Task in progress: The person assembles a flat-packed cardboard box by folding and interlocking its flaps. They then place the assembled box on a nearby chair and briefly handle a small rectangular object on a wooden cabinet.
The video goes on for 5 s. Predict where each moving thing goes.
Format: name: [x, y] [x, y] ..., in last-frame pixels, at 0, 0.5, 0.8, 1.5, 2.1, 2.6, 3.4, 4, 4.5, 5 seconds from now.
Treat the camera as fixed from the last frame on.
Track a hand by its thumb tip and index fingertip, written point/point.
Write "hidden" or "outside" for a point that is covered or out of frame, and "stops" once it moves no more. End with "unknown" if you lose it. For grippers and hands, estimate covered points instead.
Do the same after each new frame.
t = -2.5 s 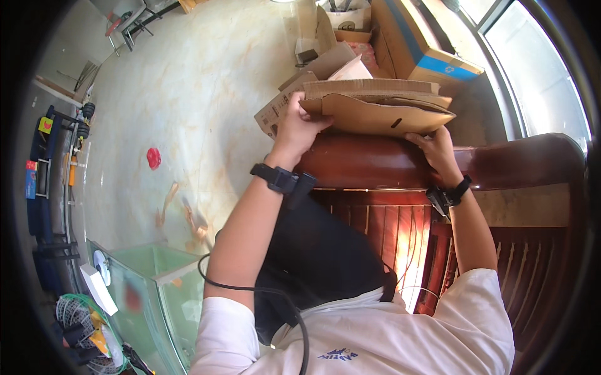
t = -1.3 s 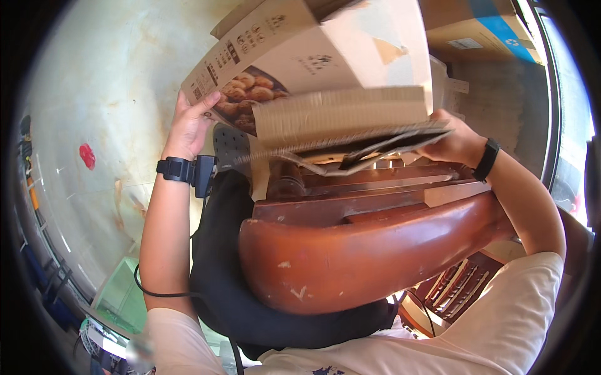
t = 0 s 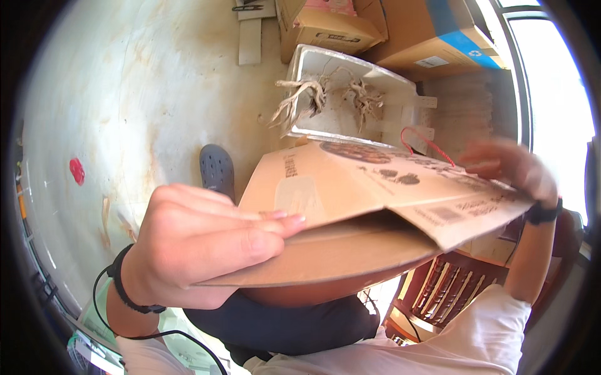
flattened printed food carton: [366, 199] [363, 168] [355, 164] [359, 159] [359, 159] hidden hidden hidden hidden hidden
folded brown cloth: [133, 369] [133, 369] [133, 369] [133, 369] [133, 369] [130, 366] [132, 370] hidden hidden [151, 359]
crumpled piece of brown packing tape: [128, 232] [128, 232] [128, 232] [128, 232] [128, 232] [128, 232] [148, 224] [123, 192] [160, 220] [146, 289]
long strip of brown packing tape: [105, 220] [105, 220] [105, 220] [105, 220] [105, 220] [105, 220] [105, 220] [115, 226] [131, 239] [120, 310]
left hand: [270, 261]/[270, 245] [282, 222]/[305, 197] [288, 216]/[312, 190] [178, 335]/[168, 325] [153, 354]/[136, 356] [155, 369]/[139, 364] [157, 374]/[146, 371] outside [168, 374]/[160, 374] [175, 358]/[174, 362]
right hand: [508, 153]/[472, 133] [461, 167]/[461, 176] [455, 163]/[449, 174] [439, 194]/[445, 167] [313, 248]/[277, 228] [139, 242]/[134, 229] [160, 231]/[158, 232] [128, 198]/[122, 196] [164, 220]/[162, 219] [162, 334]/[161, 326]

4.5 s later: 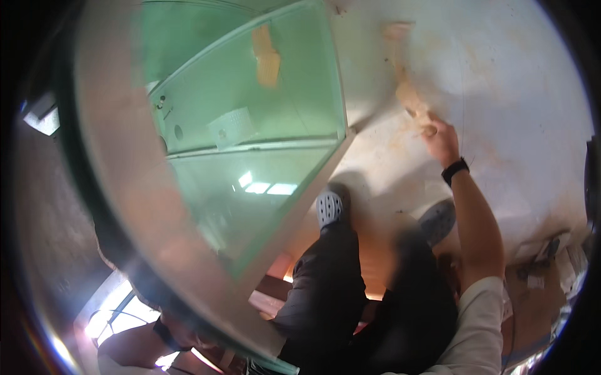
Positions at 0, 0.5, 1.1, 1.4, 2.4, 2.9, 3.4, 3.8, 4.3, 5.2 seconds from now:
folded brown cloth: hidden [215, 252] [155, 319] [141, 318] hidden hidden hidden hidden hidden hidden
crumpled piece of brown packing tape: [416, 106] [355, 140] [125, 283] [96, 231] hidden hidden hidden hidden hidden hidden
long strip of brown packing tape: [399, 58] [290, 92] hidden hidden hidden hidden hidden hidden hidden hidden
left hand: [198, 286]/[175, 271] [253, 285]/[242, 288] [174, 323]/[174, 323] [153, 314]/[156, 318] unknown
right hand: [426, 130]/[425, 122] outside [135, 343]/[119, 325] [85, 270]/[43, 236] unknown

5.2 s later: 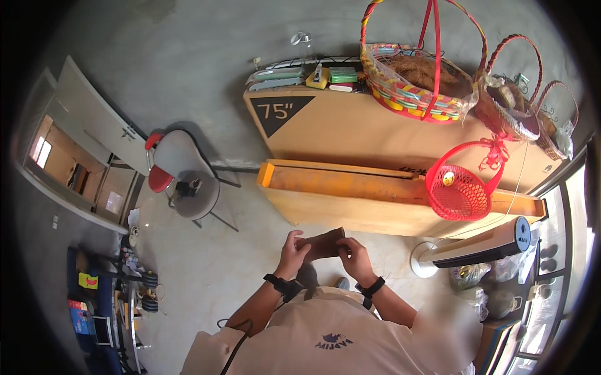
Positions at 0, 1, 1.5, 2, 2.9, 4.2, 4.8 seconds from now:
folded brown cloth: [322, 245] [332, 178] stops
small pink box: hidden [345, 91] [345, 93] [344, 95] [343, 89] [368, 168] [372, 192]
left hand: [308, 245]/[302, 233] [315, 114]/[317, 105] [336, 92]/[343, 79] [334, 92]/[338, 78] [340, 90]/[341, 76] [340, 86]/[336, 72] [340, 92]/[338, 75]
right hand: [342, 249]/[339, 243] [342, 98]/[356, 80] [342, 95]/[357, 73] [340, 96]/[356, 75] [343, 97]/[354, 76] [363, 184]/[369, 172] [366, 204]/[374, 195]

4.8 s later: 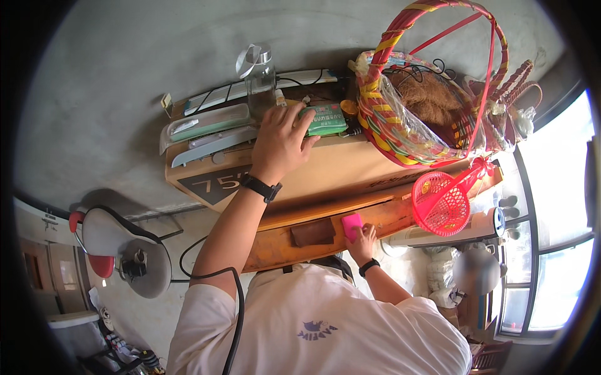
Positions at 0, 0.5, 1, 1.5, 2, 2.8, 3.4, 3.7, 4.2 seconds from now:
small white tube: [280, 98] [280, 98] [280, 98] [280, 98] [280, 98] [285, 123] [193, 115] [197, 120] [207, 111]
small dark bottle with orange cap: [350, 114] [350, 114] [347, 125] [344, 135] [353, 143] [374, 216] [373, 227] [368, 230] [365, 233]
left hand: [314, 135]/[311, 111] [309, 132]/[308, 112] [308, 132]/[310, 113] [307, 132]/[311, 114] [311, 132]/[313, 117] [280, 125]/[283, 114] [179, 127]/[188, 111] [185, 128]/[191, 114] [189, 124]/[197, 107]
right hand: [347, 237]/[354, 225] [350, 141]/[350, 113] [344, 133]/[344, 101] [338, 134]/[347, 111] [351, 135]/[355, 118] [366, 212]/[374, 200] [363, 224]/[371, 213] [359, 228]/[366, 217] [359, 226]/[358, 217]

